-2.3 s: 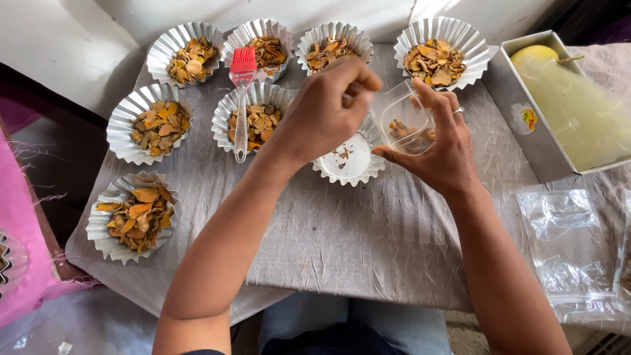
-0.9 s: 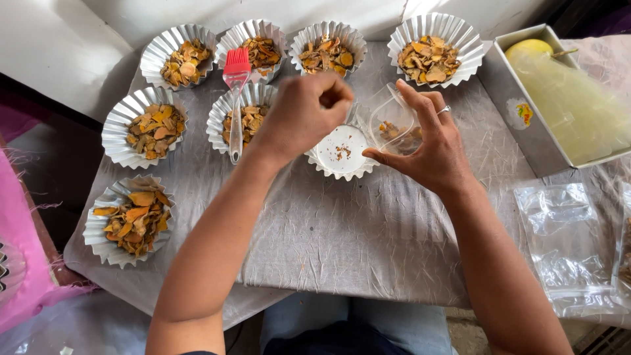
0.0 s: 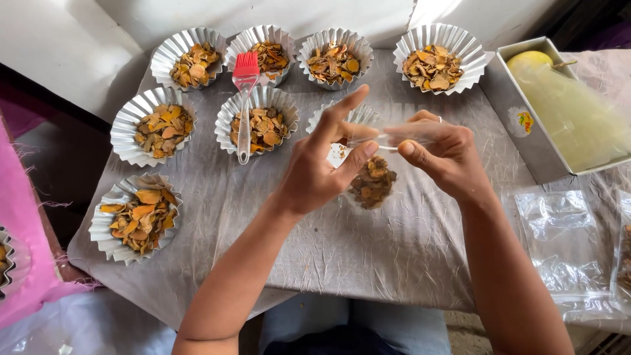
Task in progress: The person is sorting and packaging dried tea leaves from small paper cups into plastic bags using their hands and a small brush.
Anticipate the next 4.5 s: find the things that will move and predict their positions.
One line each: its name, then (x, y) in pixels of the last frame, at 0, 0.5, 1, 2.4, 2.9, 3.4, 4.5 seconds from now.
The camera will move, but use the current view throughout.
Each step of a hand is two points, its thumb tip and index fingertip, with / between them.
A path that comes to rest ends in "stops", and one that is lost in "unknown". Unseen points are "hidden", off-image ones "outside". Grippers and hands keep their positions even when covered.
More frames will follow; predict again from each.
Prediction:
clear plastic bag of dried slices: (375, 172) (371, 174) (368, 199) hidden (569, 252) stops
fluted silver cup: (340, 128) (340, 128) (340, 128) (340, 128) (340, 128) (340, 128) (407, 132)
fluted silver cup: (257, 122) (257, 122) (257, 122) (257, 122) (257, 122) (257, 122) (321, 124)
left hand: (377, 153)/(365, 96) (382, 149)/(377, 153) (361, 146)/(367, 167) (352, 195)/(355, 175) (318, 202)/(323, 187) (212, 119)/(212, 112) (289, 146)/(283, 120)
right hand: (401, 146)/(387, 133) (381, 146)/(384, 154) (396, 143)/(378, 164) unknown

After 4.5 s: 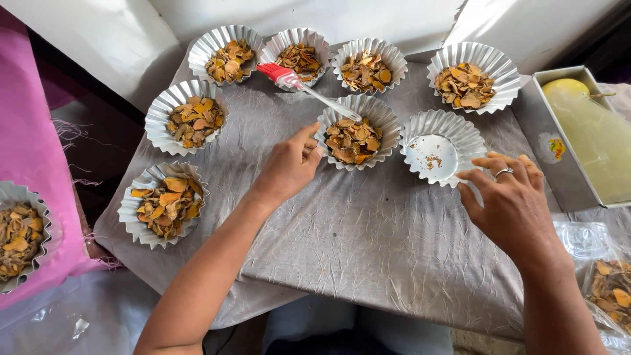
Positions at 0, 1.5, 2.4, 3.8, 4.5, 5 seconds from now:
red silicone brush with clear handle: (307, 90) (301, 113) (310, 141) (323, 162) (304, 148) (301, 143)
left hand: (322, 150)/(317, 124) (343, 122)/(339, 114) (347, 128)/(344, 115) (370, 150)/(369, 138) (346, 129)/(345, 116) (348, 129)/(347, 116)
right hand: (461, 191)/(463, 175) (353, 157)/(360, 155) (386, 137)/(393, 118) (377, 140)/(375, 131) (406, 140)/(407, 132) (378, 133)/(376, 133)

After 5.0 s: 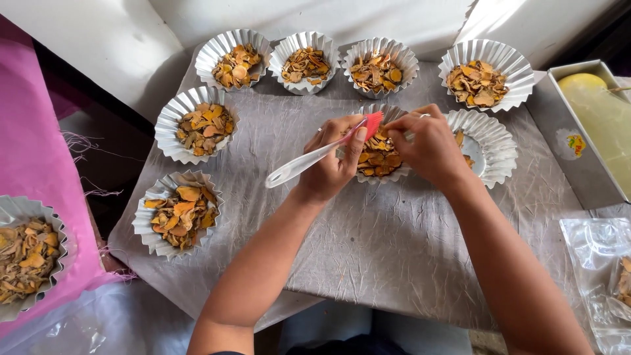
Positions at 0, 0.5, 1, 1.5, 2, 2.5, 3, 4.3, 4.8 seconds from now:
red silicone brush with clear handle: (326, 149) (344, 151) (325, 141) (326, 138) (326, 142) (318, 139) (310, 137) (324, 165) (317, 147)
dried orange-brown slice: (386, 131) (407, 133) (455, 140) hidden hidden hidden hidden hidden hidden
dried orange-brown slice: hidden hidden hidden (392, 129) (446, 168) hidden hidden hidden hidden
dried orange-brown slice: hidden hidden hidden hidden hidden hidden hidden (396, 136) (439, 147)
left hand: (363, 131)/(362, 118) (378, 140)/(376, 129) (361, 127)/(356, 116) (360, 130)/(360, 124) (360, 132)/(359, 122) (356, 124)/(353, 115) (355, 127)/(353, 122) (368, 144)/(367, 134) (360, 134)/(358, 125)
right hand: (390, 133)/(387, 133) (409, 138)/(407, 132) (379, 153)/(379, 143) (394, 129)/(390, 125) (454, 139)/(458, 126) (383, 162)/(380, 161) (444, 136)/(450, 129) (400, 140)/(400, 127) (419, 144)/(412, 135)

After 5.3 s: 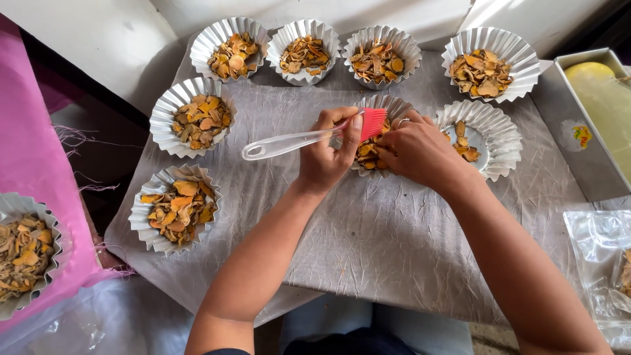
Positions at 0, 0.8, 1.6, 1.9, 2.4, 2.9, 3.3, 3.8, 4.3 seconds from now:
red silicone brush with clear handle: (317, 136) (329, 136) (321, 151) (334, 162) (327, 134) (326, 133) (321, 134) (319, 130) (332, 134)
left hand: (360, 122)/(357, 113) (373, 126)/(370, 119) (372, 134)/(369, 124) (378, 140)/(375, 132) (363, 122)/(358, 111) (365, 120)/(361, 111) (363, 121)/(359, 113) (359, 115)/(353, 106) (369, 122)/(366, 115)
right hand: (380, 157)/(382, 150) (420, 131)/(418, 121) (392, 125)/(390, 129) (402, 129)/(401, 134) (432, 125)/(444, 116) (382, 138)/(381, 135) (422, 120)/(424, 110) (390, 133)/(391, 129) (420, 133)/(421, 129)

